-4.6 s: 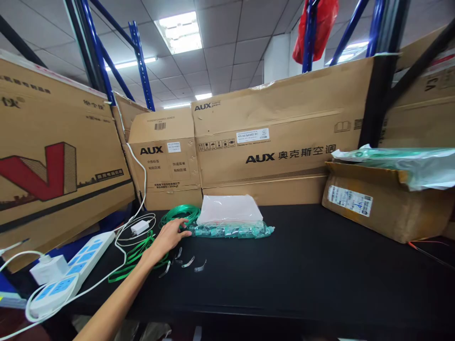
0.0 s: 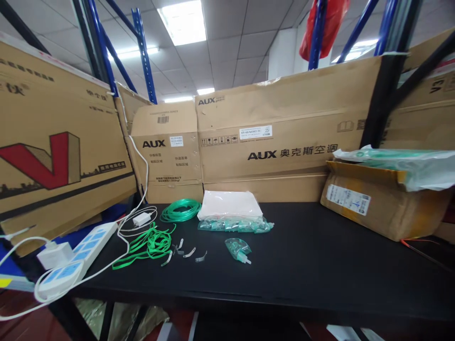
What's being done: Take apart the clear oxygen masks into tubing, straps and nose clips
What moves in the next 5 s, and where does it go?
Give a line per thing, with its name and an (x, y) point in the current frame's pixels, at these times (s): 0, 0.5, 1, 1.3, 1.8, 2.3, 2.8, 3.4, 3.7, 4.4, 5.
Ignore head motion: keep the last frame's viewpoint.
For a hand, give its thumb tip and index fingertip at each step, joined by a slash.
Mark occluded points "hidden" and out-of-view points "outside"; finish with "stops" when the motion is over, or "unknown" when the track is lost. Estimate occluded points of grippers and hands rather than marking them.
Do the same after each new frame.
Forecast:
clear green oxygen mask: (238, 249) (236, 247) (243, 256) (248, 262) (250, 271) (253, 270) (255, 271) (252, 274) (253, 278) (253, 272) (250, 275)
curved metal nose clip: (201, 258) (217, 251) (233, 244) (229, 246) (238, 261) (240, 269) (240, 262) (253, 266) (261, 269) (259, 280) (252, 281)
left hand: (217, 337)/(220, 319) (208, 256)/(207, 258) (233, 237)/(232, 235) (235, 241)/(236, 238) (239, 250)/(241, 248) (241, 253)/(246, 255) (241, 253)/(236, 254) (247, 262)/(250, 270) (255, 277)/(253, 272) (246, 272)/(252, 271) (250, 274)/(247, 273)

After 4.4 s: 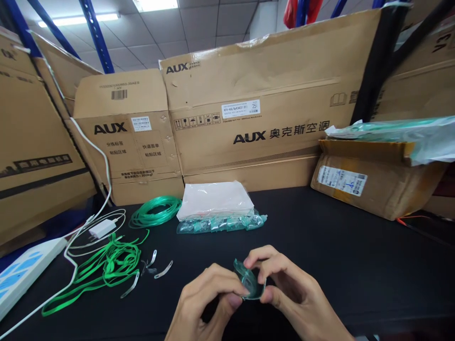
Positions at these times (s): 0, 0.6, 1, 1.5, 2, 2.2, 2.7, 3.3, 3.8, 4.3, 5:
clear green oxygen mask: (247, 280) (244, 284) (249, 283) (249, 286) (247, 287) (247, 285) (246, 287) (241, 285) (236, 278) (238, 283) (242, 288)
curved metal nose clip: (256, 296) (248, 297) (242, 285) (244, 289) (242, 285) (242, 284) (242, 284) (243, 290) (239, 288) (244, 293) (246, 300)
left hand: (240, 298)/(249, 297) (246, 303)/(241, 302) (240, 294)/(241, 298) (243, 294)/(244, 288) (240, 291)/(245, 281) (241, 290)/(245, 281) (239, 289)/(246, 281) (239, 293)/(243, 282) (237, 296)/(244, 285) (241, 298)/(243, 292) (243, 303)/(240, 302)
right hand: (261, 288)/(260, 290) (244, 298)/(234, 260) (245, 298)/(241, 272) (247, 298)/(253, 295) (246, 287)/(245, 290) (247, 287)/(244, 288) (245, 289)/(244, 290) (242, 290)/(242, 296) (243, 288)/(241, 293) (243, 296)/(244, 303) (245, 307)/(247, 308)

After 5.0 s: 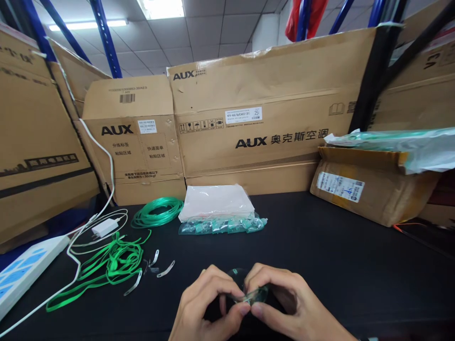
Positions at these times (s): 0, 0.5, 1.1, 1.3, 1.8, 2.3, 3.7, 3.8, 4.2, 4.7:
clear green oxygen mask: (244, 287) (248, 298) (249, 304) (248, 304) (246, 302) (247, 308) (247, 303) stops
curved metal nose clip: (247, 298) (251, 309) (253, 316) (251, 315) (249, 313) (250, 320) (253, 318) stops
left hand: (244, 301)/(241, 301) (249, 319)/(243, 300) (252, 323)/(249, 311) (254, 325)/(248, 315) (251, 318)/(247, 313) (252, 323)/(247, 318) (236, 297)/(246, 314) (236, 297)/(246, 314) (251, 324)/(250, 317) (242, 309)/(250, 315)
right hand: (247, 305)/(248, 306) (261, 303)/(257, 312) (251, 324)/(258, 323) (251, 321)/(254, 322) (247, 314)/(252, 322) (248, 309)/(255, 332) (246, 325)/(250, 324) (246, 328)/(249, 324) (250, 330)/(253, 330) (252, 330)/(253, 328)

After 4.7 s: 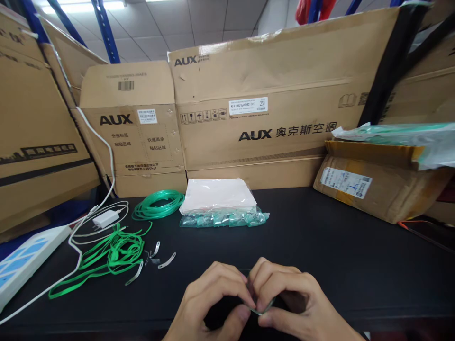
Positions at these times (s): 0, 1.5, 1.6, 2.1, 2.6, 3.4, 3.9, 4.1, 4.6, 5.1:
clear green oxygen mask: (254, 298) (250, 300) (251, 299) (248, 298) (249, 299) (248, 301) (251, 300) (252, 300) (254, 304) (247, 284)
curved metal nose clip: (259, 313) (256, 309) (254, 309) (253, 317) (258, 317) (256, 316) (257, 317) (257, 317) (255, 313) (248, 295)
left hand: (245, 303)/(254, 309) (259, 320)/(254, 307) (258, 319)/(256, 302) (251, 312)/(250, 315) (254, 305)/(253, 318) (255, 306)/(249, 308) (255, 314)/(252, 319) (254, 313)/(252, 317) (248, 303)/(251, 317) (251, 305)/(249, 298)
right hand: (257, 324)/(258, 322) (255, 315)/(257, 314) (258, 313)/(259, 312) (256, 314)/(257, 322) (255, 309)/(260, 326) (255, 313)/(261, 322) (252, 315)/(262, 329) (251, 315)/(262, 328) (252, 310)/(260, 315) (255, 290)/(255, 267)

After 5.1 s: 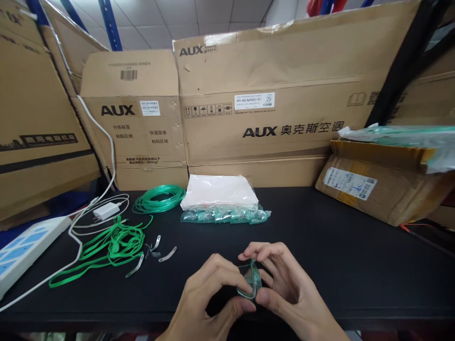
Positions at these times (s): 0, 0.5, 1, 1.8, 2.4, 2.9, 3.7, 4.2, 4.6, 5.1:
clear green oxygen mask: (250, 281) (251, 288) (253, 299) (266, 299) (276, 303) (292, 273) (314, 251) (314, 251) (287, 253) (269, 254)
curved metal nose clip: (251, 292) (244, 274) (244, 259) (243, 264) (245, 264) (259, 248) (265, 247) (269, 246) hidden hidden
green elastic strap: hidden hidden hidden (100, 217) (129, 160) (213, 177) (235, 255) (231, 241) (229, 244) (226, 247)
left hand: (254, 301)/(252, 295) (249, 286)/(253, 285) (243, 267)/(252, 278) (111, 193)/(114, 200) (164, 100)/(165, 93) (240, 169)/(245, 162) (244, 276)/(251, 273) (251, 277)/(253, 271) unknown
right hand: (259, 288)/(258, 264) (254, 284)/(241, 260) (251, 279)/(241, 255) (252, 275)/(242, 259) (253, 275)/(243, 260) (269, 257)/(258, 243) (266, 269)/(256, 270) unknown

